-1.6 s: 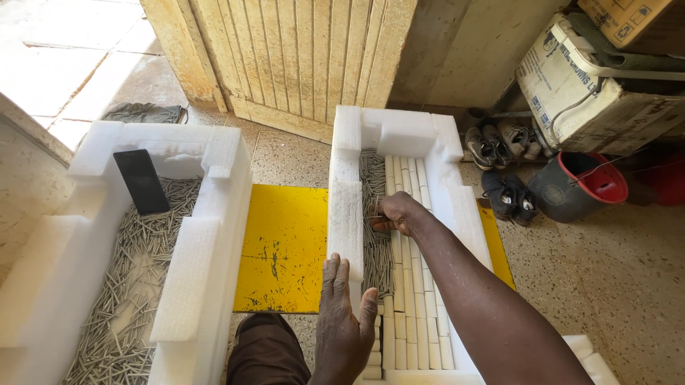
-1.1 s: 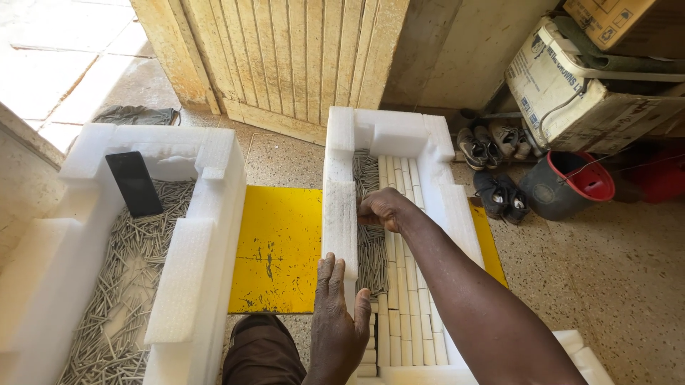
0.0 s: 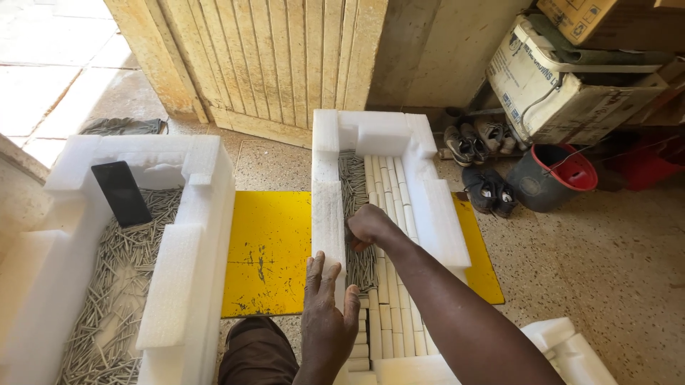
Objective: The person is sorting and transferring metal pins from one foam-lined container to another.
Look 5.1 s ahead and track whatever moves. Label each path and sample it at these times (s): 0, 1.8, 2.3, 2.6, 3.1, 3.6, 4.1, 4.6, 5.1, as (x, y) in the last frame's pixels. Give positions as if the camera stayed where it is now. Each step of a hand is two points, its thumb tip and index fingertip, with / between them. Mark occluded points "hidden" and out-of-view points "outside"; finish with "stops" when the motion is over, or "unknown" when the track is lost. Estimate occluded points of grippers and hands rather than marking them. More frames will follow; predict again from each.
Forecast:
left hand: (353, 289)/(341, 265) (140, 174)/(107, 187) (144, 168)/(102, 178) (142, 216)/(103, 208) (178, 337)/(158, 318) outside outside/(338, 356) outside/(350, 350) outside/(353, 350)

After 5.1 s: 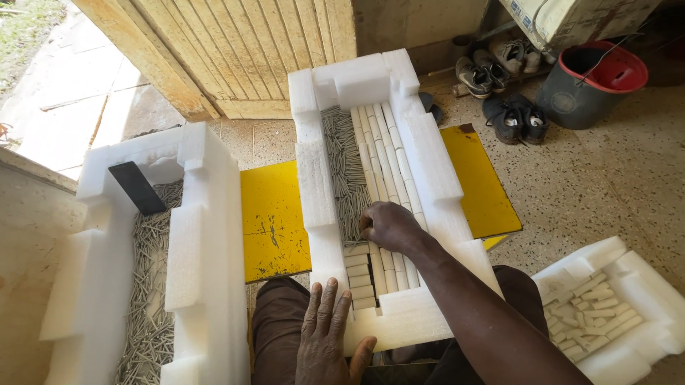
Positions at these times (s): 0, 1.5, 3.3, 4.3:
left hand: (373, 338)/(347, 293) (373, 338)/(347, 293) (152, 171)/(136, 185) (167, 313)/(168, 304)
right hand: (364, 234)/(362, 232) (350, 243)/(360, 240) (445, 225)/(451, 229) (392, 281)/(394, 276)

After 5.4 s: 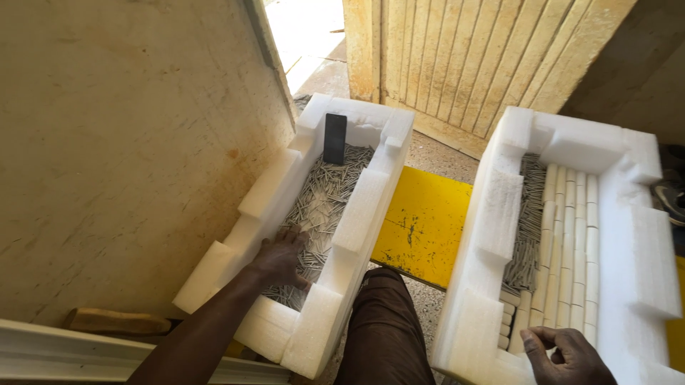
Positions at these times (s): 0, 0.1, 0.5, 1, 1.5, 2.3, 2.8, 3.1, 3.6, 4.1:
handful of metal pins: hidden hidden (295, 239) (285, 221) (279, 224) (279, 238) (278, 233) (275, 236) (394, 324) (388, 317)
left hand: (310, 290)/(308, 231) (308, 292)/(307, 232) (300, 265)/(304, 244) (287, 227)/(292, 204) (274, 209)/(276, 206) (272, 220)/(278, 213) (277, 212)/(291, 221) (262, 208)/(277, 216) (389, 286)/(406, 309) (363, 283)/(384, 290)
right hand: (526, 335)/(529, 335) (524, 337)/(526, 337) (523, 336)/(526, 339) (525, 333)/(529, 334) (539, 325)/(543, 328) (514, 310)/(518, 309) (494, 316)/(497, 315) (486, 314)/(487, 314) (423, 308)/(401, 295) (417, 301)/(397, 288)

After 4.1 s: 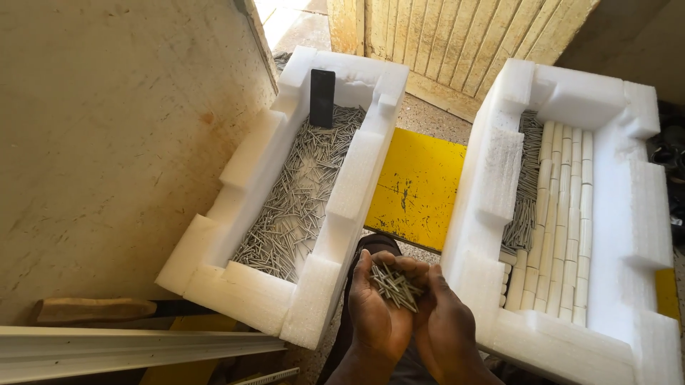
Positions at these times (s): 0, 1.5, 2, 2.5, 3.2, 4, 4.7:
handful of metal pins: (393, 286) (516, 310) (531, 306) (509, 304) (488, 307) (492, 309) (494, 309)
left hand: (365, 252)/(388, 259) (566, 299)/(560, 241) (490, 263)/(515, 258) (481, 270)/(509, 263) (477, 273)/(500, 283) (478, 275)/(506, 285) (481, 278)/(513, 282)
right hand: (423, 269)/(401, 255) (539, 281)/(523, 270) (568, 274)/(540, 267) (561, 290)/(529, 272) (633, 286)/(611, 277) (578, 342)/(584, 326) (523, 324)/(523, 308)

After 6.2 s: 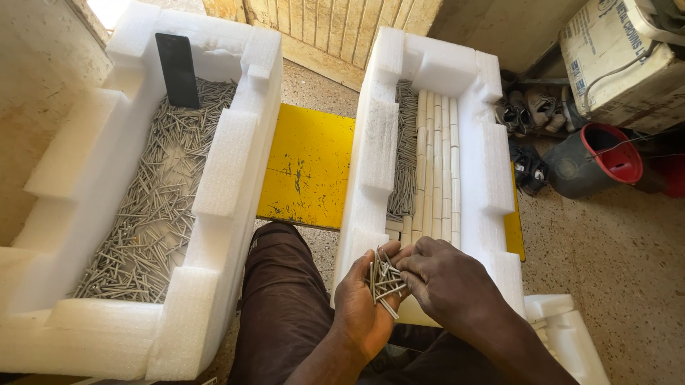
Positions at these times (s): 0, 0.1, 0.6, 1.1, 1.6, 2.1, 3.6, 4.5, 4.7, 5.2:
handful of metal pins: (385, 280) (385, 280) (385, 279) (383, 276) (372, 278) (377, 275) (377, 265) (381, 271) (375, 266) (367, 258)
single metal pin: hidden hidden (402, 270) (436, 189) (417, 133) (400, 137) hidden hidden hidden hidden
single metal pin: hidden hidden hidden (462, 302) (462, 302) (462, 302) (458, 293) (404, 271) (384, 290) (368, 278)
left hand: (368, 253)/(397, 245) (369, 254)/(398, 245) (370, 253)/(397, 244) (369, 249)/(400, 245) (358, 252)/(389, 251) (364, 245)/(372, 262) (358, 237)/(387, 234) (361, 242)/(393, 235) (355, 241)/(386, 231) (343, 241)/(378, 232)
right hand: (400, 276)/(399, 269) (402, 281)/(395, 268) (411, 273)/(409, 266) (439, 200)/(434, 203) (416, 144)/(416, 148) (395, 135)/(393, 137) (456, 302)/(461, 304) (408, 275)/(408, 269) (387, 299)/(391, 289) (375, 283)/(378, 286)

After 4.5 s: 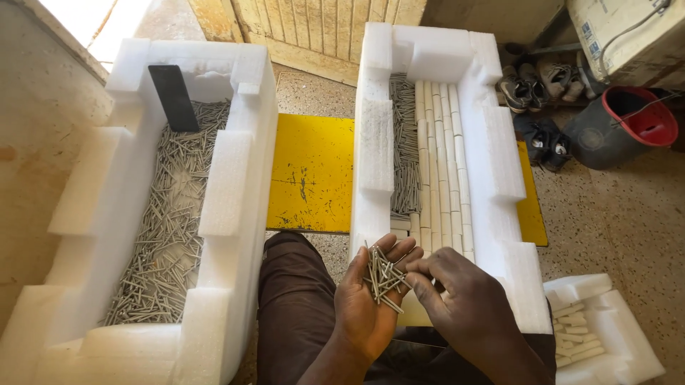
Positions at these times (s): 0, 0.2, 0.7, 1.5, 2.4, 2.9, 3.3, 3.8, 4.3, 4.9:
handful of metal pins: (384, 276) (378, 272) (369, 265) (372, 270) (375, 277) (355, 267) (364, 261) (379, 277) (378, 287) (379, 284)
single metal pin: (404, 276) (387, 296) (370, 286) (382, 296) (436, 108) (408, 88) hidden hidden hidden hidden
left hand: (361, 249)/(394, 238) (355, 249)/(386, 235) (344, 250)/(378, 237) (344, 250)/(376, 236) (347, 257)/(377, 246) (330, 252)/(358, 235) (332, 239)/(370, 226) (357, 253)/(386, 241) (362, 254)/(392, 245) (362, 255)/(385, 253)
right hand: (410, 279)/(411, 273) (391, 305)/(396, 293) (379, 289)/(383, 291) (385, 307)/(382, 297) (432, 122)/(440, 123) (408, 96)/(407, 102) (411, 201)/(406, 197) (397, 287)/(398, 284) (388, 293)/(373, 267) (394, 284)/(374, 254)

